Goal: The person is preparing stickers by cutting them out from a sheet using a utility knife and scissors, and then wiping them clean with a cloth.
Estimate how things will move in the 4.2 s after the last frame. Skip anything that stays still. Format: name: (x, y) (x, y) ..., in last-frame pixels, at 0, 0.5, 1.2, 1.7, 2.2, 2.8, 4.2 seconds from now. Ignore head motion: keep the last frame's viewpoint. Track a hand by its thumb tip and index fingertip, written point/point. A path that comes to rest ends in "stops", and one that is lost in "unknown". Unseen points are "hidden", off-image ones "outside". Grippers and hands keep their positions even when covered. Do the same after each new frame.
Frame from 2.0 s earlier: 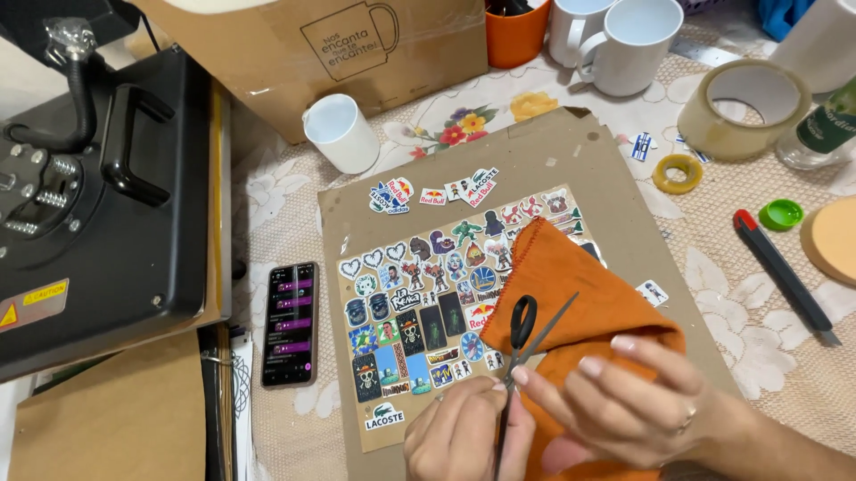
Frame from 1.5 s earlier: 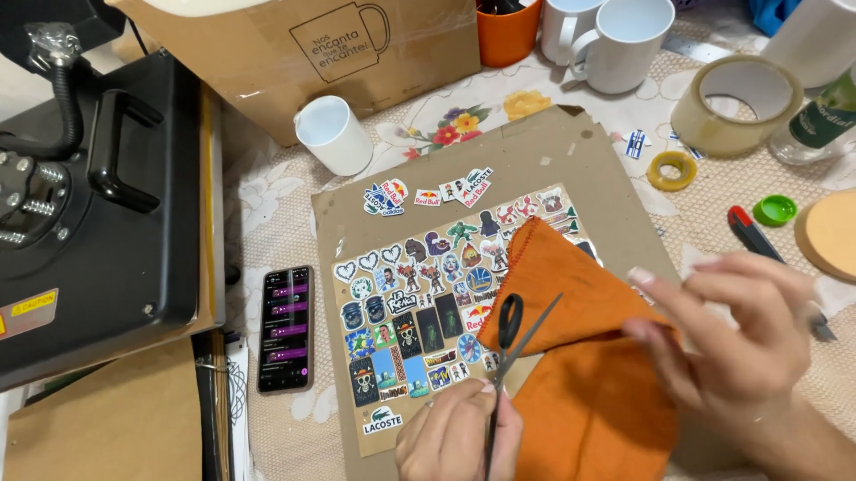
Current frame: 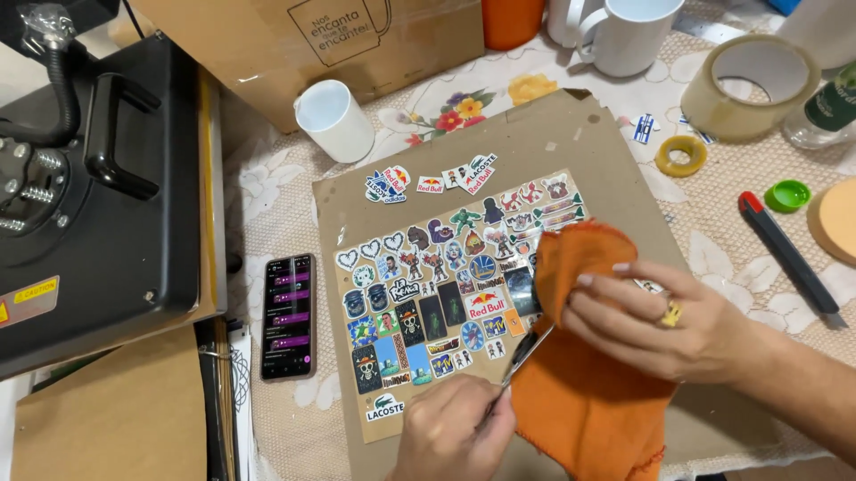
black-handled scissors: (510, 374) (499, 346) (500, 322) (526, 335) (549, 334) (552, 353) (520, 331)
orange cloth: (595, 358) (615, 294) stops
left hand: (502, 389)/(495, 406) (507, 373)/(493, 366) (485, 342)/(485, 330) (526, 337)/(521, 350) (541, 335)/(552, 363) (536, 373)/(554, 356) (524, 326)/(540, 342)
right hand: (594, 328)/(565, 308) (544, 461)/(543, 431) (535, 397)/(539, 400) (612, 315)/(607, 338) (593, 353)/(545, 286) (601, 336)/(590, 311) (792, 208)/(800, 201)

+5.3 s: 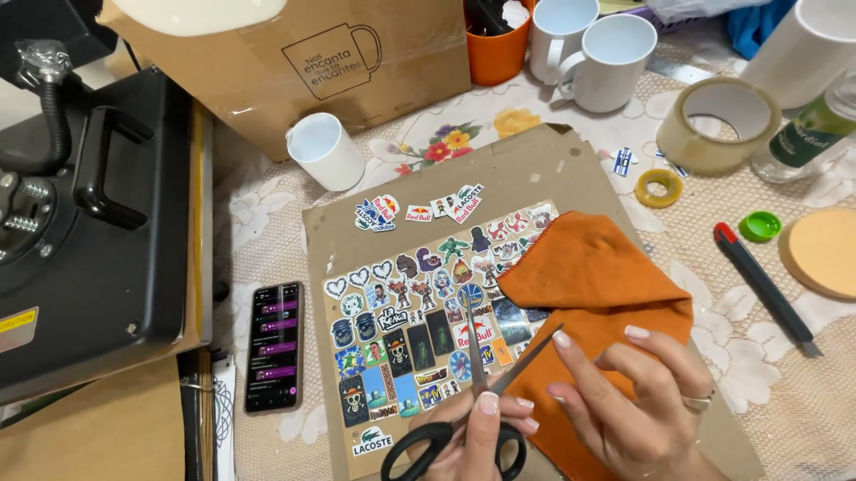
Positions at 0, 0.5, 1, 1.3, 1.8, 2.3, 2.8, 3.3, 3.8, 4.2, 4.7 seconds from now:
black-handled scissors: (481, 390) (475, 393) (468, 369) (477, 362) (495, 367) (495, 362) (494, 361) (493, 360) (472, 359) (450, 379) (458, 408)
red and black utility knife: (764, 287) (764, 287) (764, 287) (764, 287) (764, 287) (764, 287) (764, 287) (764, 287) (770, 280) (706, 323) (556, 424)
left hand: (488, 395)/(511, 380) (479, 394)/(505, 384) (468, 364)/(513, 395) (480, 354)/(505, 405) (498, 360)/(513, 409) (497, 355)/(503, 392) (497, 355)/(508, 404) (495, 355)/(510, 404) (474, 351)/(505, 393) (453, 372)/(492, 396) (462, 403)/(488, 384)
right hand: (559, 387)/(564, 344) (557, 375)/(574, 329) (559, 328)/(548, 331) (623, 362)/(600, 348) (596, 362)/(606, 368) (588, 355)/(591, 360) (588, 352)/(595, 358) (586, 350)/(601, 353) (785, 326)/(800, 330) (760, 321)/(746, 312) (535, 412)/(547, 388)

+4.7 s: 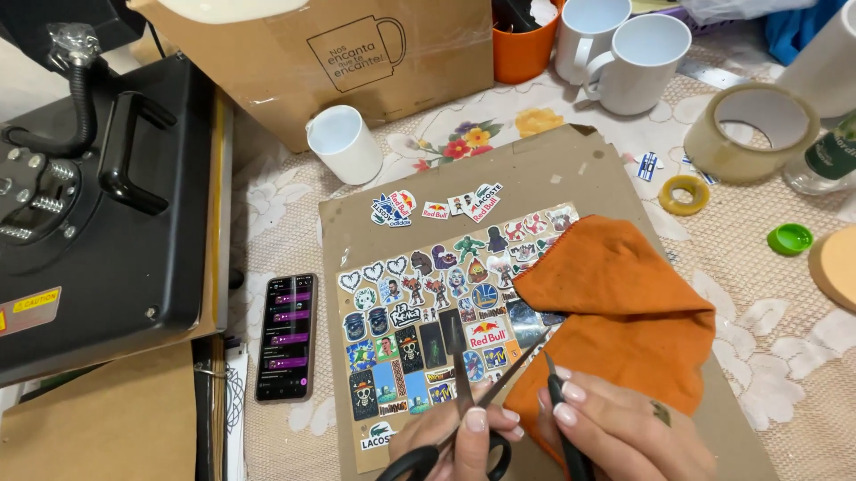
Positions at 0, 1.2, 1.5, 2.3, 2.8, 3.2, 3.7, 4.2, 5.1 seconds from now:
black-handled scissors: (469, 412) (460, 408) (449, 393) (477, 370) (477, 371) (470, 368) (475, 374) (476, 375) (505, 389)
orange cloth: (615, 327) (615, 327) (615, 327) (615, 327) (615, 327) (615, 327) (615, 327) (622, 355) (609, 407)
red and black utility knife: (570, 434) (558, 425) (645, 402) (512, 292) (516, 293) (515, 291) (708, 262) (727, 261) (727, 261)
left hand: (475, 407)/(501, 389) (466, 403)/(508, 417) (451, 390)/(496, 413) (481, 362)/(510, 419) (478, 362)/(511, 418) (472, 360)/(506, 414) (476, 365)/(510, 418) (481, 369)/(498, 389) (509, 387)/(530, 392)
right hand: (548, 420)/(562, 397) (533, 399)/(539, 381) (577, 326)/(598, 330) (553, 351)/(568, 338) (553, 349)/(573, 330) (553, 349)/(579, 327) (707, 274)/(735, 276) (614, 295)/(617, 297) (585, 378)/(570, 376)

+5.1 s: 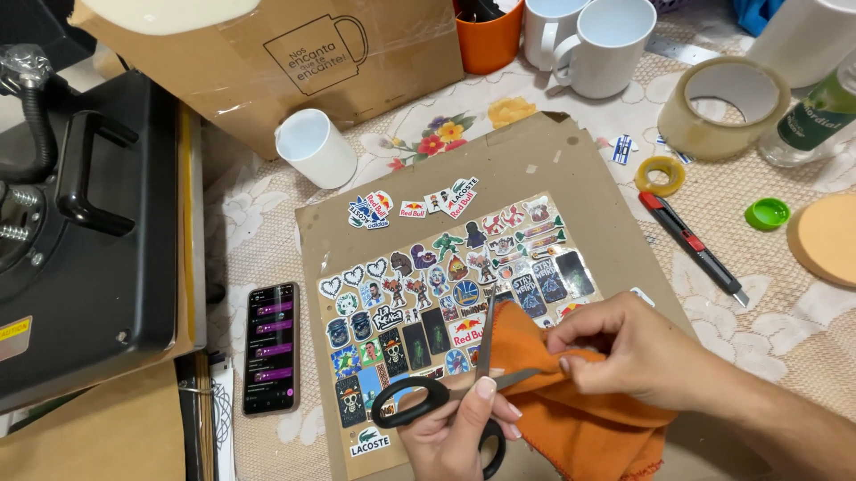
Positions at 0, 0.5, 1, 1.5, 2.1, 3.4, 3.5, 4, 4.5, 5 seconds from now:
black-handled scissors: (483, 385) (441, 361) (465, 374) (439, 366) (462, 369) (475, 362) (483, 366) (477, 355) (493, 364) (485, 365)
orange cloth: (578, 398) (592, 366) (575, 396) (589, 379) (579, 397) (585, 404) (585, 404) (584, 373) (583, 400) (605, 326)
left hand: (486, 382)/(509, 386) (443, 352)/(481, 390) (468, 366)/(500, 403) (442, 360)/(475, 396) (469, 362)/(498, 394) (478, 360)/(505, 390) (487, 365)/(510, 389) (476, 343)/(509, 388) (498, 359)/(522, 396) (469, 347)/(517, 399)
right hand: (566, 367)/(552, 366) (594, 326)/(577, 319) (555, 367)/(557, 379) (593, 332)/(582, 324) (541, 352)/(545, 367) (530, 363)/(523, 360) (534, 365)/(528, 365) (558, 314)/(549, 311) (524, 335)/(538, 352) (813, 211)/(804, 189)

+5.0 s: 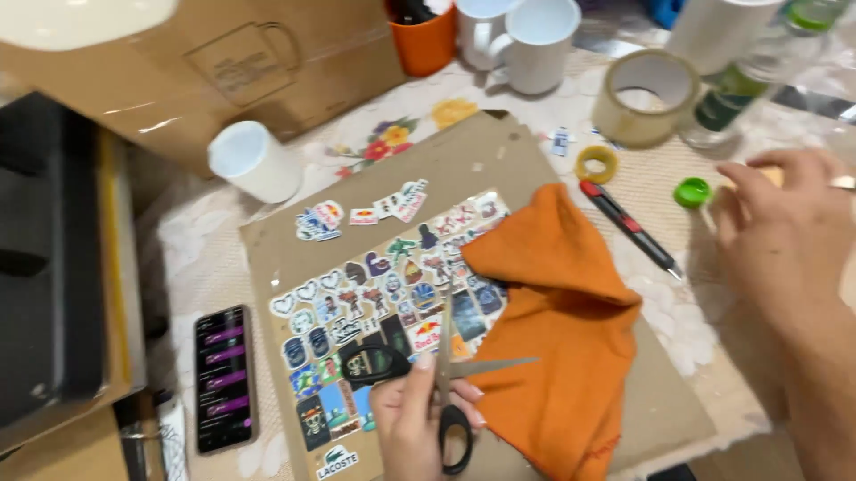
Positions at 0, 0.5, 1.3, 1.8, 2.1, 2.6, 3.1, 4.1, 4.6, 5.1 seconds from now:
left hand: (426, 352)/(478, 398) (434, 368)/(481, 397) (438, 361)/(479, 407) (441, 362)/(478, 408) (439, 359)/(479, 408) (432, 353)/(461, 398) (435, 358)/(471, 406) (435, 355)/(467, 399) (438, 356)/(471, 404) (425, 355)/(469, 398)
right hand: (728, 189)/(719, 169) (677, 205)/(690, 196) (482, 447)/(467, 366) (503, 461)/(471, 376) (506, 454)/(482, 371) (495, 439)/(475, 365) (505, 385)/(461, 373) (515, 381)/(473, 373) (511, 382)/(468, 371) (550, 474)/(535, 441)

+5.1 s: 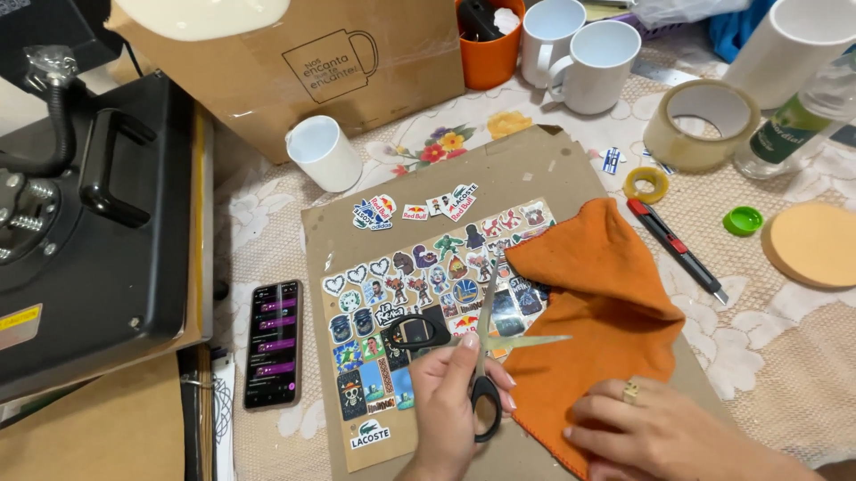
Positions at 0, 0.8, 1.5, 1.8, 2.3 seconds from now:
black-handled scissors: (481, 343) (535, 361) (548, 374) stops
orange cloth: (595, 323) (598, 316) (596, 310) (591, 310) (596, 301)
left hand: (473, 335)/(511, 382) (528, 372)/(547, 408) (542, 377)/(552, 414) (537, 378)/(541, 403) (548, 383)/(547, 357)
right hand: (581, 468)/(568, 437) (557, 388)/(556, 361) (571, 384)/(568, 369) (573, 395)/(563, 368) (593, 381)/(587, 359)

